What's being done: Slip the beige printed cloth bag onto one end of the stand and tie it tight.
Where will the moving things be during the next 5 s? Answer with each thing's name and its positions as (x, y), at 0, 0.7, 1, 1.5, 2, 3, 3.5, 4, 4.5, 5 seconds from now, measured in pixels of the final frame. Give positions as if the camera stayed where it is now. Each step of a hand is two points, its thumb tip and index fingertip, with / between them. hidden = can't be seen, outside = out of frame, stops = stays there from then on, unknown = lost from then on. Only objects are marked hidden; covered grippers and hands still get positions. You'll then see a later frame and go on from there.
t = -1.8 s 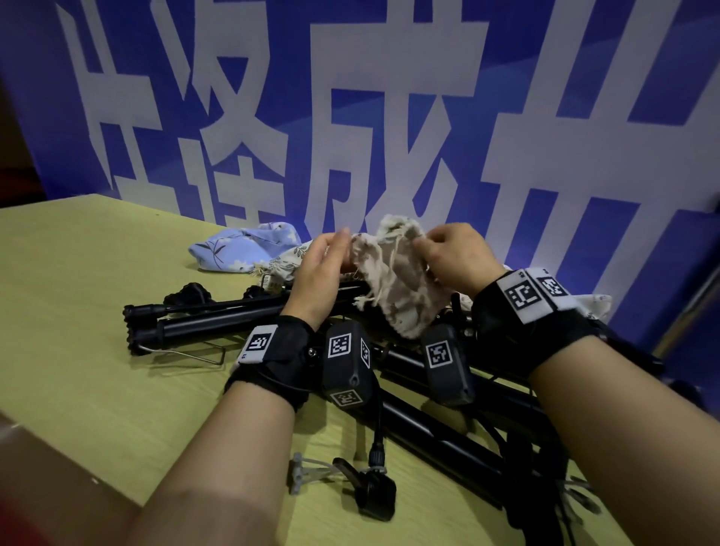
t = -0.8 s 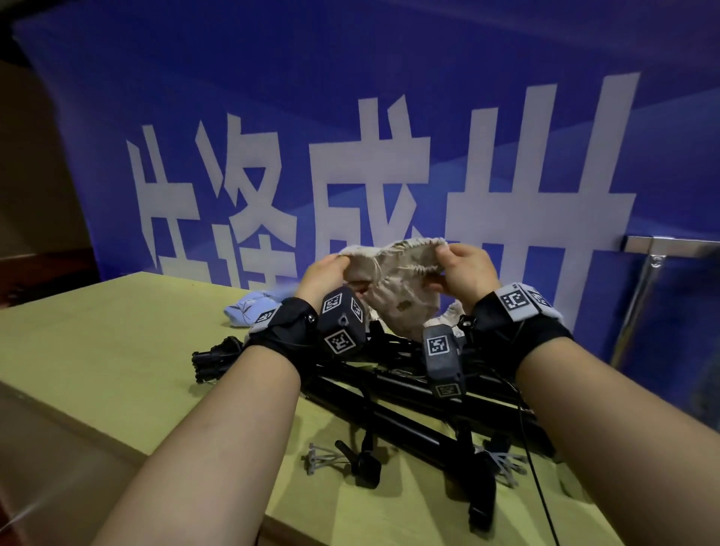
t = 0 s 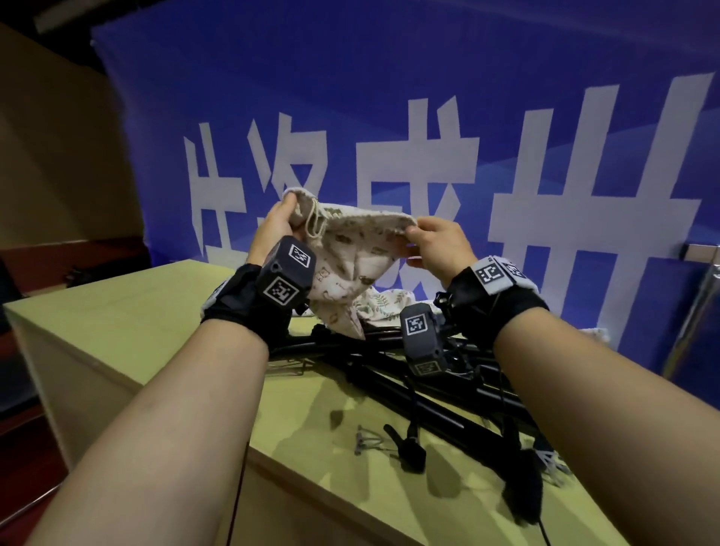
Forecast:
beige printed drawstring bag: (347, 257) (280, 268) (256, 276) (235, 308) (259, 323) (356, 328) (355, 330) (357, 314) (353, 316) (361, 317)
black pump-like stand with folded wire foot: (366, 341) (343, 344) (361, 325) (434, 226) (515, 218) (543, 287) (529, 293) (523, 295) (497, 283) (491, 287)
left hand: (293, 193)/(307, 202) (258, 227)/(270, 237) (239, 249)/(248, 264) (317, 274)/(313, 274) (342, 278)/(359, 280) (345, 304)/(354, 283) (348, 298)/(362, 287) (351, 276)/(363, 265) (360, 278)/(379, 260) (354, 278)/(384, 258)
right hand: (409, 230)/(395, 228) (350, 359)/(350, 346) (358, 337)/(358, 326) (425, 245)/(433, 235) (473, 227)/(488, 226) (505, 274)/(499, 278) (510, 277)/(506, 281) (487, 279)/(485, 281) (456, 285)/(458, 279) (456, 284)/(457, 280)

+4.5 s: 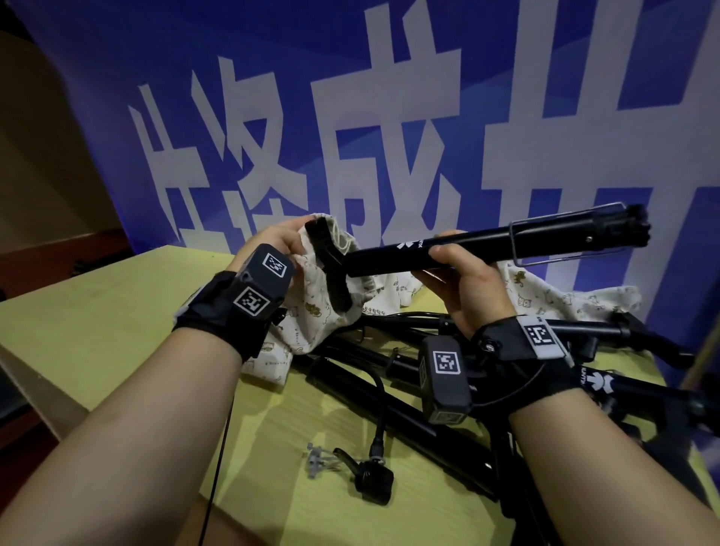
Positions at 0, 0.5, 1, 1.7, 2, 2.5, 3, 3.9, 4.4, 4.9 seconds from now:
beige printed drawstring bag: (304, 304) (313, 304) (324, 301) (333, 307) (340, 373) (344, 352) (349, 302) (434, 313) (445, 313) (456, 312)
black pump-like stand with folded wire foot: (478, 248) (473, 252) (459, 245) (424, 231) (386, 212) (366, 218) (349, 214) (415, 244) (434, 242) (445, 230)
left hand: (308, 255)/(331, 228) (299, 256)/(337, 225) (316, 256)/(354, 207) (344, 221)/(378, 170) (400, 109)/(404, 174) (391, 155)/(395, 180) (356, 150)/(344, 107) (378, 169)/(399, 139) (407, 144)/(431, 142) (427, 137)/(443, 139)
right hand: (430, 252)/(431, 244) (431, 251)/(431, 246) (408, 253)/(405, 256) (359, 253)/(371, 251) (327, 249)/(337, 238) (348, 256)/(349, 254) (403, 214)/(405, 254) (464, 191)/(466, 222) (477, 168)/(474, 188) (457, 207)/(452, 194)

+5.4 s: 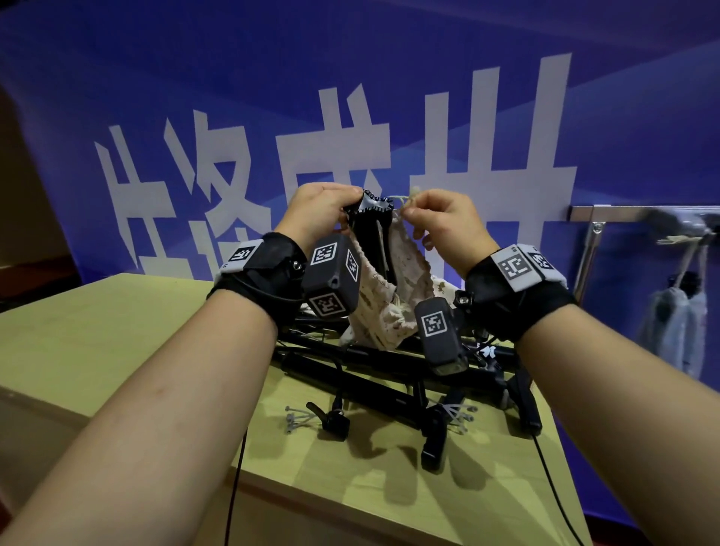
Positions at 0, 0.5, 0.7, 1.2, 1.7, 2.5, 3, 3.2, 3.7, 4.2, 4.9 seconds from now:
beige printed drawstring bag: (388, 298) (390, 299) (392, 300) (391, 305) (402, 305) (394, 294) (384, 299) (388, 295) (481, 250) outside outside
black pump-like stand with folded wire foot: (375, 245) (377, 245) (377, 246) (382, 240) (378, 238) (398, 247) (394, 239) (399, 232) (500, 108) outside outside
left hand: (359, 192)/(367, 195) (361, 193)/(367, 196) (361, 191)/(370, 196) (366, 189)/(374, 200) (365, 187)/(373, 205) (396, 211)/(381, 222) (378, 200)/(390, 212) (401, 207)/(396, 232) (482, 82)/(465, 106) outside outside
right hand: (407, 214)/(404, 220) (412, 223)/(425, 211) (401, 250)/(411, 225) (394, 300)/(404, 264) (396, 265)/(406, 275) (406, 164)/(414, 190) (401, 156)/(404, 175) (394, 155)/(394, 169) outside outside outside

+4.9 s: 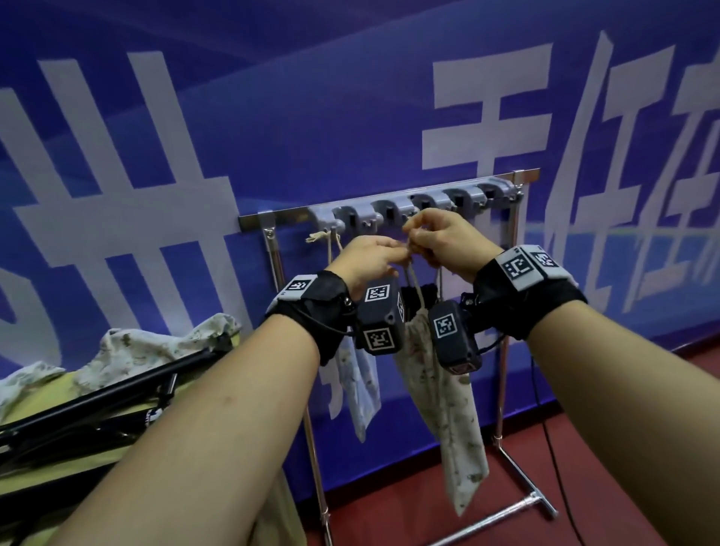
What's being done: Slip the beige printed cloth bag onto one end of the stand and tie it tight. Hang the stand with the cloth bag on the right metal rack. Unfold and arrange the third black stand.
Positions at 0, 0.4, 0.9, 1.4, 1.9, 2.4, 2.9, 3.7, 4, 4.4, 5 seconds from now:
beige printed drawstring bag: (444, 394) (415, 364) (396, 335) (383, 340) (363, 315) hidden hidden hidden hidden hidden hidden
black pump-like stand with folded wire foot: (416, 299) (401, 279) (378, 251) (367, 271) (347, 284) hidden hidden hidden hidden hidden hidden
black telescoping pump-like stand with hose: (96, 403) (96, 403) (96, 403) (96, 403) (96, 403) (96, 403) (56, 417) (44, 380) outside (4, 393) (24, 365)
left hand: (406, 254)/(410, 255) (391, 237)/(396, 247) (362, 214)/(364, 218) (336, 224)/(333, 219) (129, 295)/(137, 309) outside outside outside outside outside outside
right hand: (414, 234)/(408, 234) (406, 244)/(404, 251) (384, 217)/(388, 214) (377, 238)/(375, 236) (215, 291)/(209, 294) outside (30, 403)/(54, 394) (50, 403)/(50, 389) outside (9, 422)/(1, 403) outside

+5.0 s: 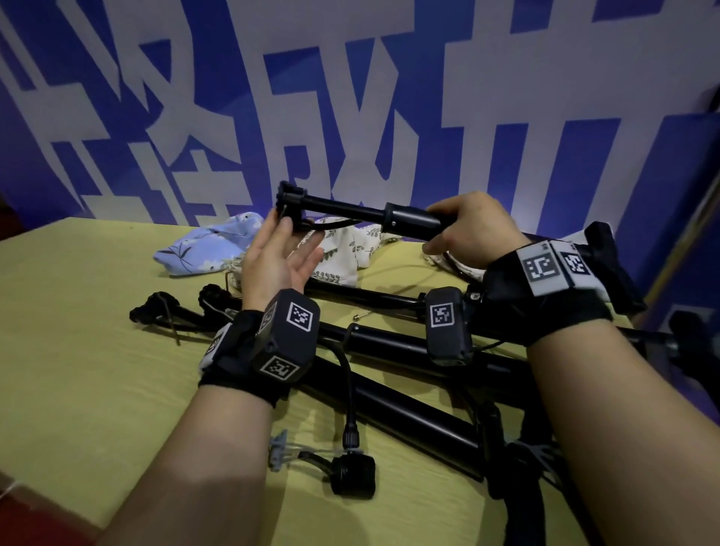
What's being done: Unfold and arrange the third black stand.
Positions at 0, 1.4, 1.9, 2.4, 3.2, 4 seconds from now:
black telescoping pump-like stand with hose: (422, 222) (363, 245) (339, 229) (283, 232) (271, 243) (250, 237)
left hand: (292, 221)/(285, 206) (301, 223)/(298, 224) (275, 208)/(288, 213) (312, 216)/(313, 214) (288, 212)/(292, 234) (329, 225)/(334, 219)
right hand: (425, 246)/(417, 215) (406, 270)/(403, 233) (443, 257)/(435, 220) (431, 191)/(409, 180) (381, 236)/(372, 202) (388, 209)/(393, 238)

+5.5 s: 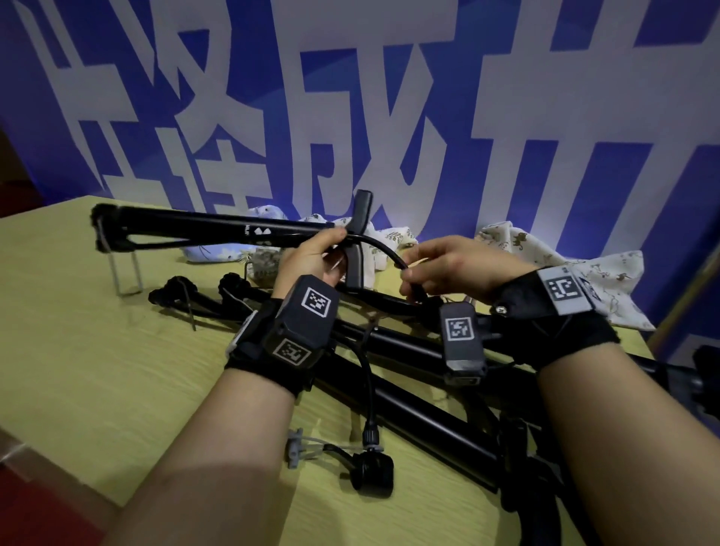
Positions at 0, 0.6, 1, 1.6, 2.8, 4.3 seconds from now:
black telescoping pump-like stand with hose: (242, 230) (249, 253) (253, 267) (241, 270) (217, 270) (241, 269)
left hand: (344, 233)/(335, 230) (359, 232)/(361, 256) (380, 276)/(385, 275) (359, 255)/(364, 256) (301, 220)/(295, 224) (338, 223)/(343, 236)
right hand: (398, 275)/(393, 270) (403, 238)/(385, 236) (394, 237)/(372, 238) (392, 289)/(396, 292) (379, 318)/(384, 316) (402, 216)/(397, 222)

